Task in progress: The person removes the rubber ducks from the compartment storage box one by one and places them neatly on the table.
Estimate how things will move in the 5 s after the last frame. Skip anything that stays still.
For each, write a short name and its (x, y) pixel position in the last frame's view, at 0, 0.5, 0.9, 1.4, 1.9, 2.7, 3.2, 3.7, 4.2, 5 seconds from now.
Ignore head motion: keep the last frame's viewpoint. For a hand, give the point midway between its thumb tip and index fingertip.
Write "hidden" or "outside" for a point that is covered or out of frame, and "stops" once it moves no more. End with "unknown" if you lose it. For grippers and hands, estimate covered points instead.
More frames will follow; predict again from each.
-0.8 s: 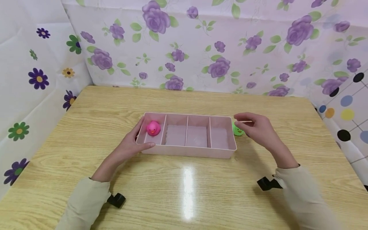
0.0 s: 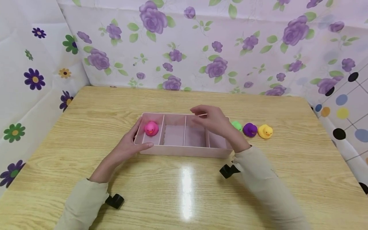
pink rubber duck: (151, 129) (151, 129) (151, 129) (151, 129) (151, 129) (149, 129) (149, 128) (148, 127) (154, 123) (178, 124)
right hand: (189, 115) (165, 113) (154, 114) (147, 119) (144, 127) (145, 130) (144, 130) (143, 126) (150, 122) (173, 122)

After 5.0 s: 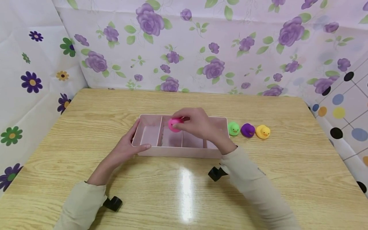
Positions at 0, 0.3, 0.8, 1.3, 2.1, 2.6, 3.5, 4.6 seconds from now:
pink rubber duck: (175, 125) (188, 122) (207, 120) (221, 118) (240, 118) (255, 120) (271, 124) (279, 134)
right hand: (171, 123) (184, 120) (202, 117) (216, 114) (236, 116) (250, 116) (267, 119) (275, 129)

